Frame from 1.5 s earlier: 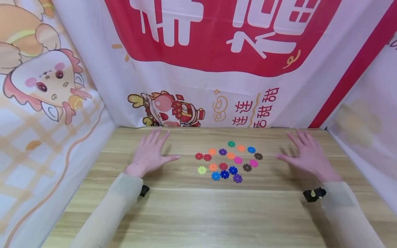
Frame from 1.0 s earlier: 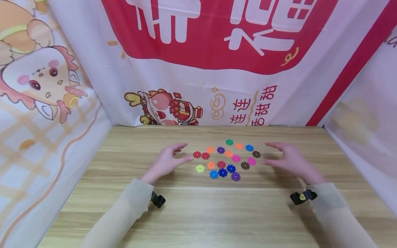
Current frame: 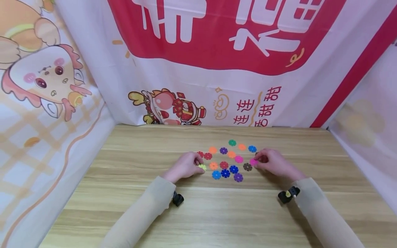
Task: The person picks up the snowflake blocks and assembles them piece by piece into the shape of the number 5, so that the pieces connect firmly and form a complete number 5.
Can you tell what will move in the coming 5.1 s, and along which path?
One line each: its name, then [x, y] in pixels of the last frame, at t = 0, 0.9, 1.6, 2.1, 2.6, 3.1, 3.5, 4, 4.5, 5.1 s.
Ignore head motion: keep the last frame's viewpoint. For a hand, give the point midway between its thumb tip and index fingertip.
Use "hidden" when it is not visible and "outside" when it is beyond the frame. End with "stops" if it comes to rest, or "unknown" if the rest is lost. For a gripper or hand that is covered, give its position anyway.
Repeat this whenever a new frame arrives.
yellow snowflake block: [202, 167] [210, 161] [214, 159] [217, 161] [219, 162] [220, 162] [221, 162] [221, 164] [220, 163] [228, 158]
pink snowflake block: [254, 162] [251, 157] [246, 157] [239, 157] [232, 160] [229, 161] [228, 162] [227, 163] [227, 162] [236, 159]
left hand: [201, 167] [206, 161] [209, 160] [212, 162] [215, 162] [216, 162] [216, 163] [217, 164] [216, 162] [201, 151]
right hand: [251, 162] [249, 156] [244, 155] [238, 155] [230, 157] [227, 157] [226, 158] [224, 160] [221, 162] [231, 159]

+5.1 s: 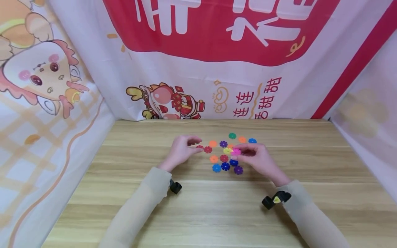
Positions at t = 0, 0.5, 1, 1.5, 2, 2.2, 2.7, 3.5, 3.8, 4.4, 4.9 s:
red snowflake block: [200, 147] [200, 148] [199, 148] [206, 148] [212, 154] [215, 156] [217, 157] [218, 157] [218, 157] [217, 157] [222, 152]
left hand: [200, 145] [199, 148] [199, 149] [203, 149] [211, 152] [213, 152] [214, 152] [215, 152] [215, 152] [215, 150] [207, 142]

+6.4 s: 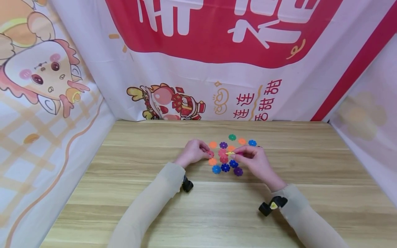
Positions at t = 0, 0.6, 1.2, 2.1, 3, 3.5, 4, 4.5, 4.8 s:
red snowflake block: [210, 154] [211, 152] [213, 152] [216, 156] [217, 158] stops
left hand: [208, 154] [208, 153] [210, 153] [213, 157] [215, 159] stops
right hand: [230, 153] [231, 153] [231, 153] [230, 155] [222, 158] stops

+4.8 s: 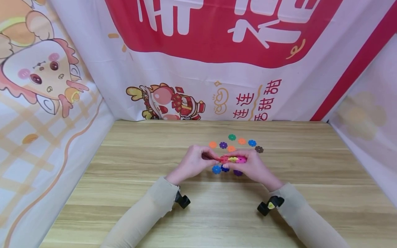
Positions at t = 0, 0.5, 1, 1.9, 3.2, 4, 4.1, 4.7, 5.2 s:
yellow snowflake block: [233, 159] [234, 159] [240, 156] [241, 156] [242, 156] [240, 158] [239, 158] [241, 160] [242, 161]
pink snowflake block: [241, 160] [243, 160] [249, 157] [250, 157] [251, 157] [249, 158] stops
red snowflake block: [225, 159] [226, 159] [232, 156] [233, 155] [234, 156] [232, 158] [231, 158] [233, 159] [235, 158]
red snowflake block: [218, 160] [220, 159] [226, 157] stops
right hand: [222, 160] [222, 159] [229, 155] [230, 154] [231, 154] [229, 157] [228, 157] [226, 159] [226, 160]

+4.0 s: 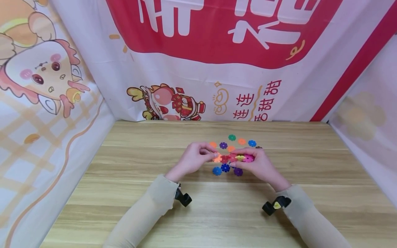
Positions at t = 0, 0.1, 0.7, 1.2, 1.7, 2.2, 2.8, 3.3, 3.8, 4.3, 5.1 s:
pink snowflake block: [249, 158] [248, 159] [248, 159] [247, 160] [246, 160] [251, 157] [255, 154] stops
red snowflake block: [232, 158] [231, 158] [233, 160] [235, 158] [236, 157] [238, 156] [241, 153] [241, 154] [241, 154] [242, 153] hidden
red snowflake block: [226, 158] [225, 158] [226, 159] [227, 159] [226, 159] [230, 156] [233, 153] [233, 154] [232, 154] [233, 152] [237, 151]
orange snowflake block: [218, 158] [218, 158] [219, 160] [221, 161] [221, 162] [223, 156] [226, 152] [226, 151] [225, 152] [226, 151] [230, 149]
orange snowflake block: [213, 145] [213, 145] [213, 145] [213, 145] [213, 145] [213, 145] [213, 145] [213, 145] [213, 146] [213, 145] [221, 151]
left hand: [214, 154] [214, 154] [216, 156] [217, 157] [217, 157] [216, 145] [210, 141] [211, 143] [211, 146] [211, 147] [217, 154]
right hand: [229, 157] [228, 158] [226, 159] [226, 160] [225, 161] [229, 156] [234, 153] [234, 153] [233, 153] [234, 152] [236, 151]

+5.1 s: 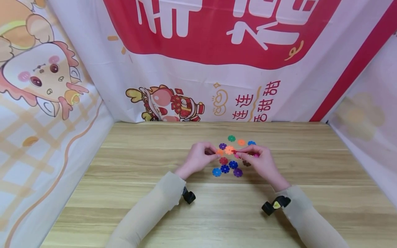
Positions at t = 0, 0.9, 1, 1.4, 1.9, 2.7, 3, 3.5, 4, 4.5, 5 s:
yellow snowflake block: hidden [244, 167] [244, 168] [246, 166] [244, 171] [235, 176] [235, 176] [233, 175] [236, 175] stops
pink snowflake block: [256, 156] [250, 172] [249, 173] [251, 173] [248, 178] [238, 184] [238, 184] [234, 184] [237, 183] stops
red snowflake block: hidden hidden hidden [240, 161] [239, 164] [233, 169] [233, 168] [233, 167] [236, 167] stops
red snowflake block: [236, 152] [235, 154] [235, 154] [237, 155] [236, 158] [231, 162] [231, 162] [232, 160] stops
left hand: [216, 155] [219, 154] [219, 154] [220, 155] [220, 156] [219, 157] [219, 157] [219, 155] [215, 165] [216, 170] [216, 171]

